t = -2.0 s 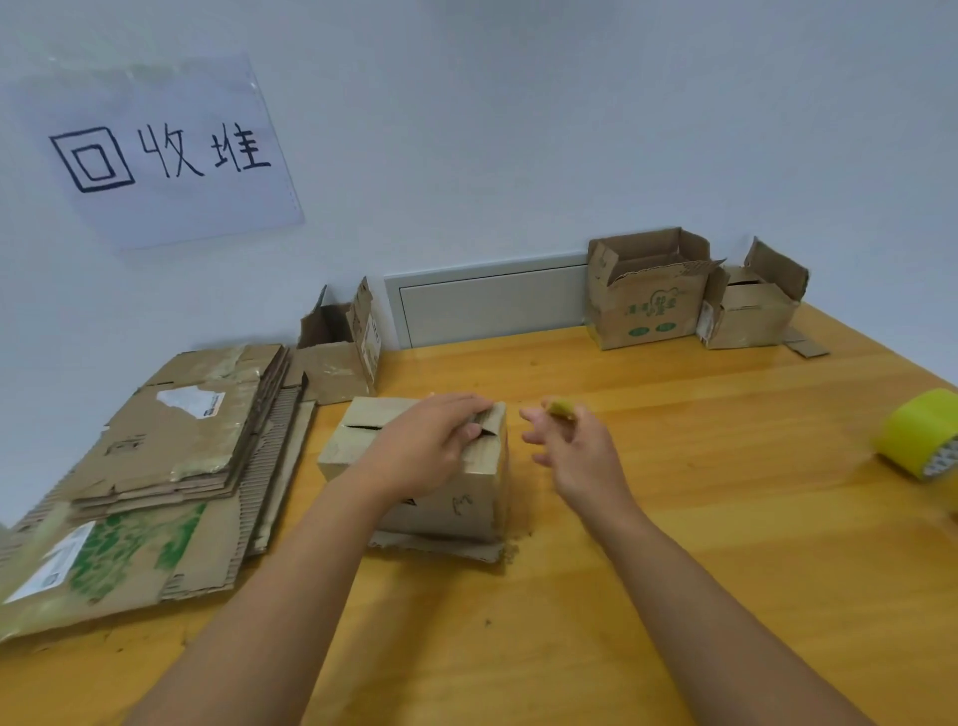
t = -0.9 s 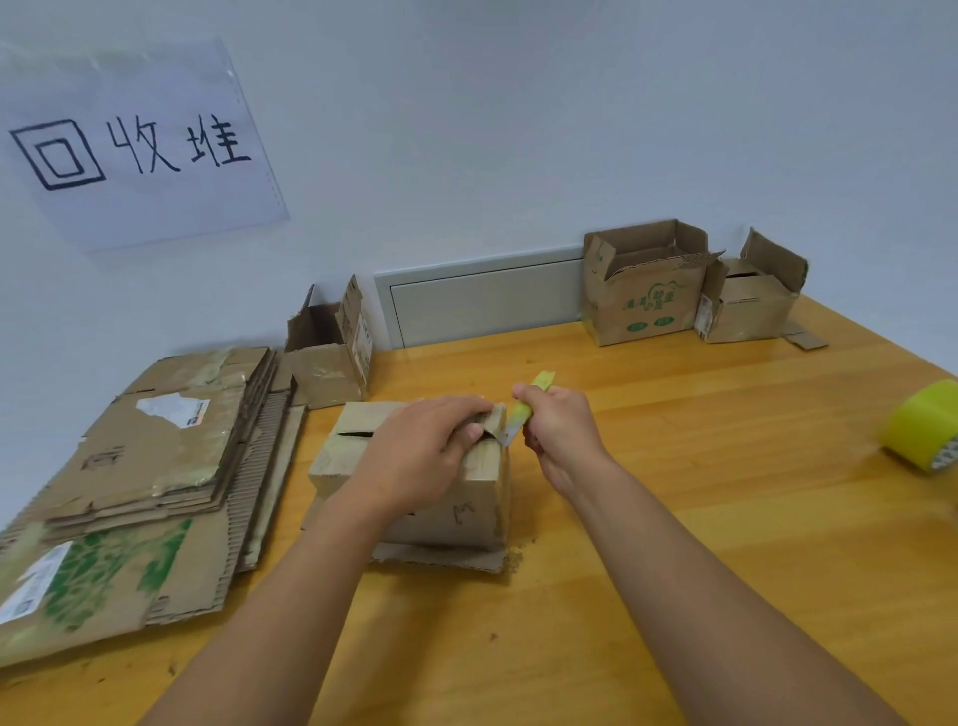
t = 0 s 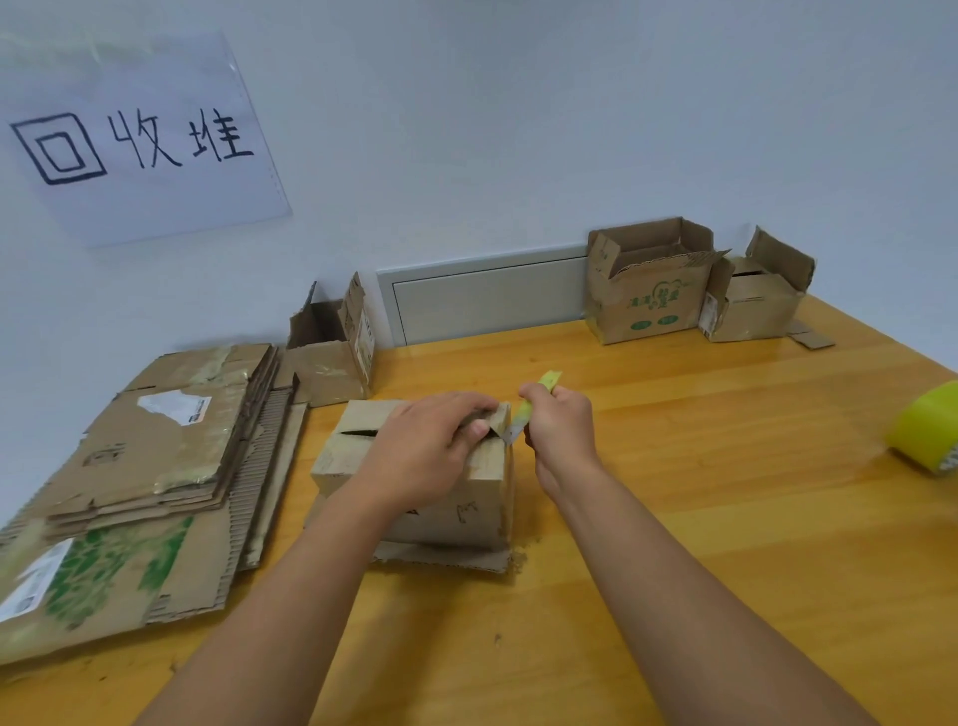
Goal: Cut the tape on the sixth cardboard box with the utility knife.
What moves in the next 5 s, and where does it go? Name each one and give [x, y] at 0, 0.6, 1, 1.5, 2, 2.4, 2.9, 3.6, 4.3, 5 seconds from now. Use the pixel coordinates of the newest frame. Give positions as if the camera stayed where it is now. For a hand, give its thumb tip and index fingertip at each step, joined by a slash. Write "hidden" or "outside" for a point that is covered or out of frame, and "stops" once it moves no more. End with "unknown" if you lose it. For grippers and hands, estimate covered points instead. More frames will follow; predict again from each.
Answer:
yellow utility knife: [531, 404] [552, 382] [546, 401] [532, 410] [518, 397] [524, 395] [554, 446] [561, 445] [557, 459] [554, 384]
left hand: [483, 417]/[498, 396] [481, 404]/[499, 397] [479, 408]/[491, 404] [492, 438]/[465, 443] [499, 452]/[471, 435] [515, 479]/[479, 426] [521, 472]/[483, 422] [512, 467]/[482, 417] [512, 468]/[484, 408] [525, 468]/[493, 440]
right hand: [521, 389]/[542, 408] [546, 368]/[549, 382] [545, 382]/[551, 407] [511, 421]/[508, 386] [491, 409]/[496, 375] [498, 423]/[504, 381] [551, 458]/[535, 429] [557, 459]/[542, 431] [556, 471]/[536, 442] [535, 388]/[528, 372]

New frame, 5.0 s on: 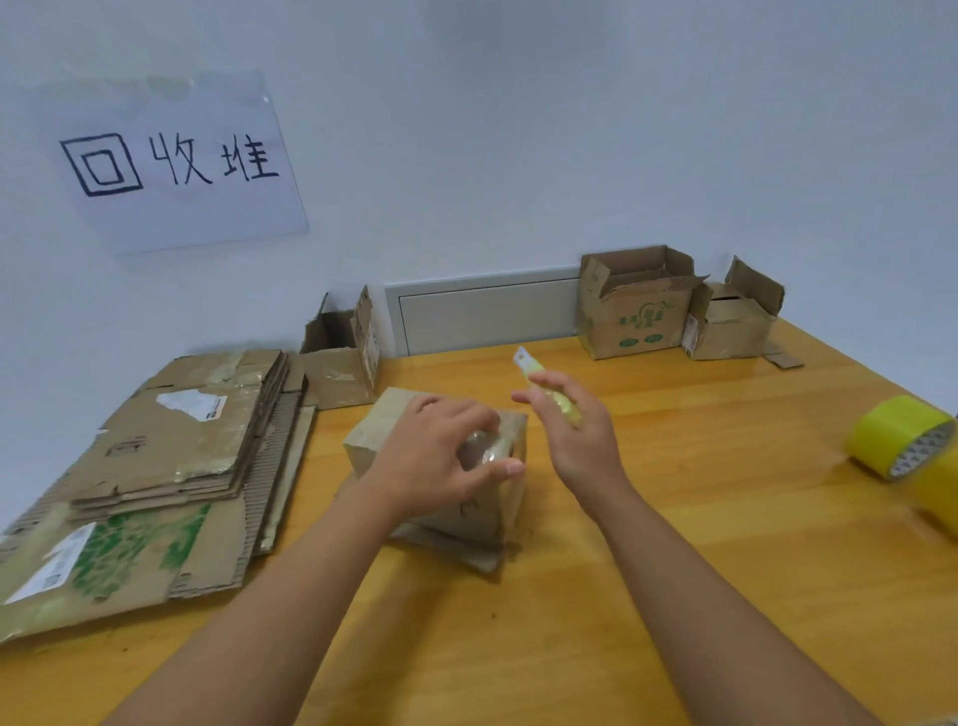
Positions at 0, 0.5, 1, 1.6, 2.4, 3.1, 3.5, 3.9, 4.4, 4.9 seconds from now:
cardboard box with yellow label: [439, 473] [442, 480] [441, 489] [423, 490] [425, 488] stops
yellow utility knife: [548, 386] [522, 429] [537, 413] [524, 447] [551, 429] [538, 436] [545, 424] [534, 414] [560, 396] [560, 410]
left hand: [521, 457]/[493, 436] [475, 435]/[416, 401] [432, 436]/[461, 412] [485, 433]/[490, 406] [485, 436]/[484, 407] [486, 435]/[482, 407] [485, 430]/[480, 409] [479, 419]/[482, 414] [467, 421]/[465, 421] [506, 445]/[486, 400]
right hand: [531, 390]/[526, 375] [491, 441]/[500, 414] [498, 433]/[524, 389] [486, 456]/[515, 420] [558, 420]/[541, 428] [540, 424]/[552, 442] [547, 418]/[545, 432] [534, 406]/[527, 414] [563, 387]/[552, 399] [548, 412]/[545, 400]

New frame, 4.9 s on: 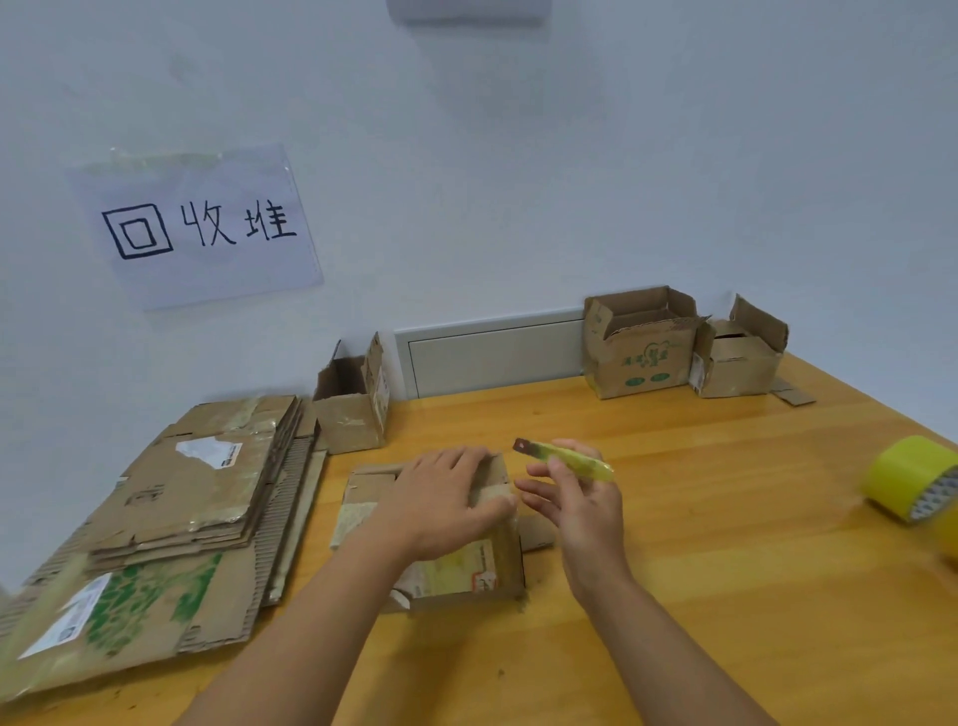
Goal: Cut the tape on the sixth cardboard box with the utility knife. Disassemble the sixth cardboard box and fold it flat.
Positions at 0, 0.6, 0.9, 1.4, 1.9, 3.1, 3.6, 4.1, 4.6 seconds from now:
cardboard box with yellow label: [431, 531] [432, 531] [432, 531] [431, 533] [430, 515] [420, 515] [401, 484] [406, 495] [450, 458]
yellow utility knife: [564, 458] [553, 493] [552, 489] [555, 491] [546, 468] [530, 481] [547, 531] [561, 554] [561, 554]
left hand: [511, 494]/[493, 447] [520, 543]/[485, 448] [523, 543]/[494, 485] [523, 541]/[494, 487] [518, 557]/[496, 472] [413, 501]/[360, 445] [370, 489]/[285, 448] [376, 499]/[291, 453] [376, 499]/[361, 434]
right hand: [553, 460]/[549, 448] [546, 496]/[539, 483] [545, 494]/[537, 484] [549, 497]/[540, 486] [527, 463]/[515, 453] [488, 509]/[510, 471] [535, 509]/[520, 517] [475, 499]/[527, 445] [534, 421]/[515, 420]

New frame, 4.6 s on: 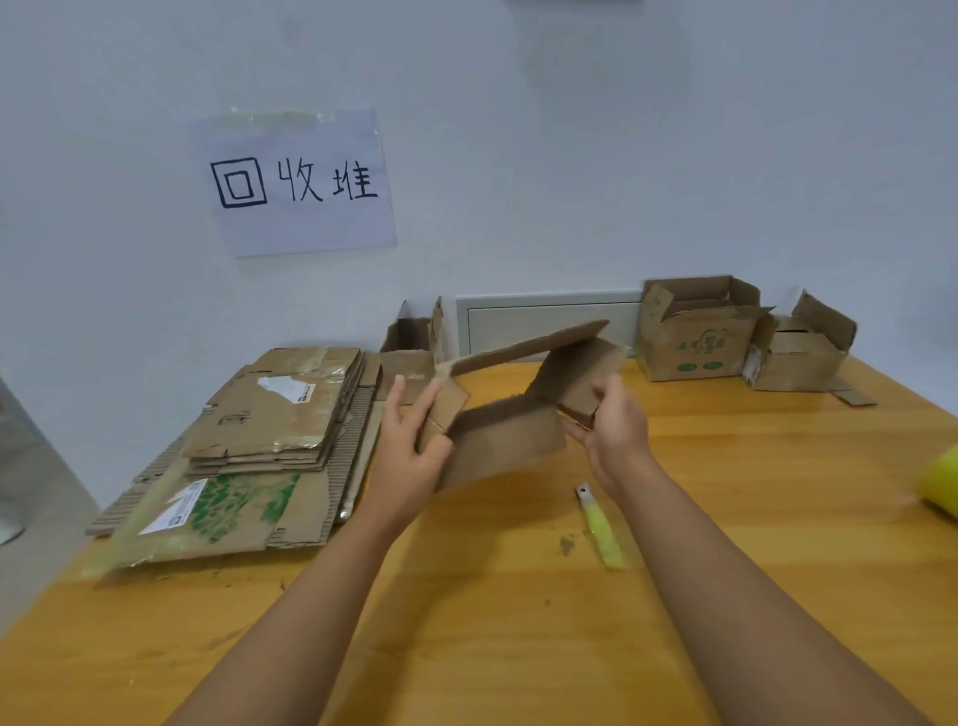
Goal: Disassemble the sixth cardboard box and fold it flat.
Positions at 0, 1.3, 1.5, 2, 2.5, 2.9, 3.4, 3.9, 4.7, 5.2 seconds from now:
cardboard box with yellow label: [516, 407] [473, 517] [471, 520] [469, 522] [468, 517] stops
left hand: [451, 433]/[439, 376] [484, 491]/[468, 452] [462, 466]/[457, 445] [460, 469]/[452, 441] [464, 490]/[452, 456] [461, 512]/[454, 485] [462, 525]/[453, 484] [461, 490]/[445, 460] [464, 506]/[449, 471] [465, 505]/[451, 475]
right hand: [597, 383]/[578, 381] [487, 455]/[488, 428] [479, 464]/[478, 444] [475, 458]/[474, 437] [485, 475]/[484, 467] [485, 492]/[488, 468] [483, 521]/[493, 485] [486, 506]/[493, 491] [491, 495]/[498, 472] [512, 488]/[540, 492]

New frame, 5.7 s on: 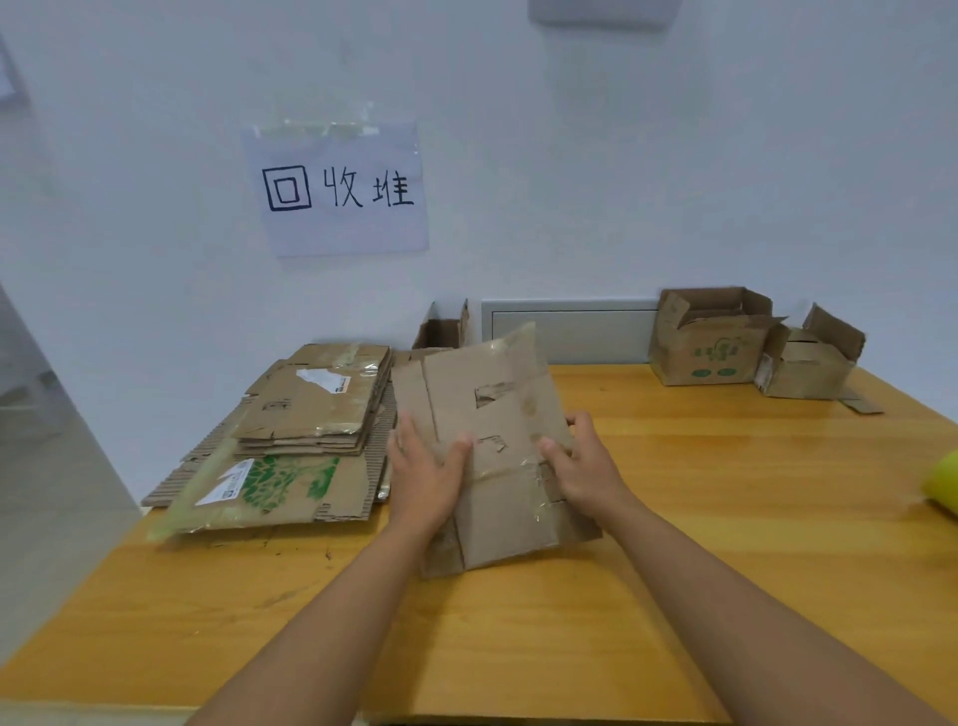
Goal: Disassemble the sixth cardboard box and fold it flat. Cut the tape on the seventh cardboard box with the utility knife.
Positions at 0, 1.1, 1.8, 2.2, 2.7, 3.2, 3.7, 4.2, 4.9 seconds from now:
cardboard box with yellow label: [486, 449] [324, 371] [331, 373] [331, 372] stops
yellow utility knife: [613, 501] [613, 501] [613, 501] [613, 501] [613, 501] [613, 501] [613, 501] [598, 455] [578, 393]
small narrow cardboard box: [443, 329] [443, 329] [443, 329] [443, 329] [443, 329] [479, 331] [535, 395] [522, 411] [530, 396]
left hand: [468, 435]/[406, 408] [276, 380]/[275, 370] [313, 376]/[311, 377] [356, 395]/[331, 384] [419, 373]/[402, 357] [478, 355]/[453, 309] [528, 391]/[528, 356] [520, 406]/[506, 380] [530, 423]/[500, 374]
right hand: [541, 436]/[550, 425] [356, 378]/[362, 355] [349, 390]/[350, 380] [364, 383]/[365, 373] [454, 389]/[472, 368] [486, 372]/[515, 325] [569, 395]/[586, 351] [603, 502]/[595, 495] [553, 418]/[577, 382]

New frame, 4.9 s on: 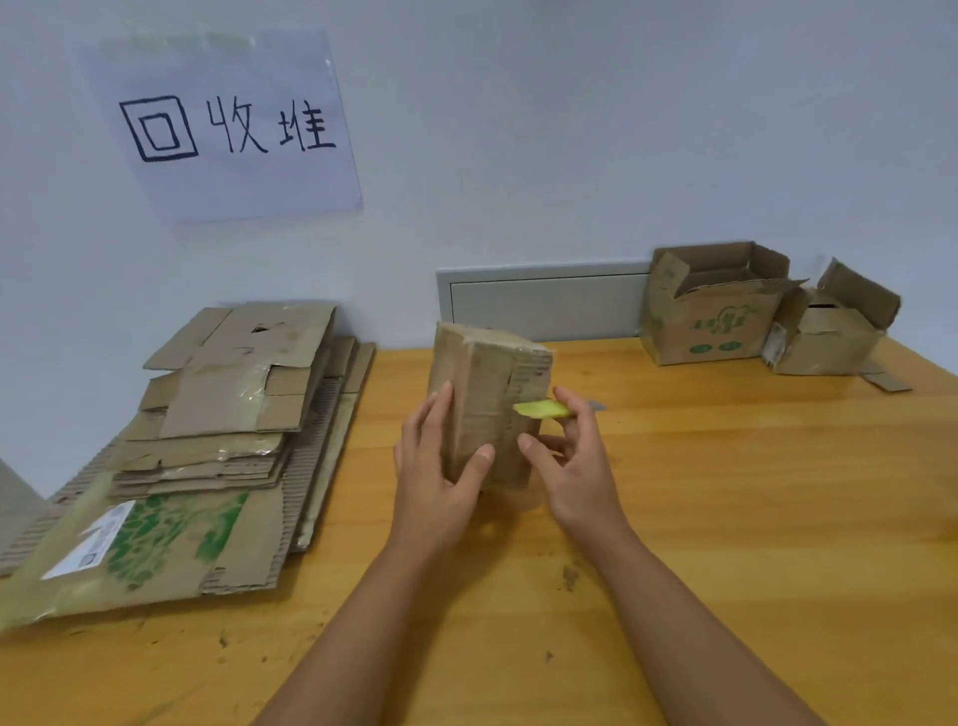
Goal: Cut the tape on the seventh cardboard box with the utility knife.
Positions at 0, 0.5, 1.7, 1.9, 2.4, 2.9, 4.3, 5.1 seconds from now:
yellow utility knife: [551, 409] [567, 411] [555, 424] [556, 425] [545, 432] [506, 411] [500, 401] [511, 438]
small narrow cardboard box: [489, 407] [499, 400] [472, 425] [488, 431] [484, 421] [472, 411] [472, 404] [476, 394]
left hand: [488, 447]/[447, 382] [526, 495]/[441, 392] [449, 400]/[435, 371] [469, 405]/[459, 377] [468, 401]/[440, 347] [487, 422]/[465, 362] [485, 425]/[464, 367] [477, 411]/[455, 355]
right hand: [521, 434]/[551, 386] [531, 438]/[573, 401] [497, 466]/[539, 406] [501, 458]/[540, 409] [511, 436]/[529, 393] [502, 420]/[504, 383] [506, 415]/[504, 389] [516, 448]/[513, 423]

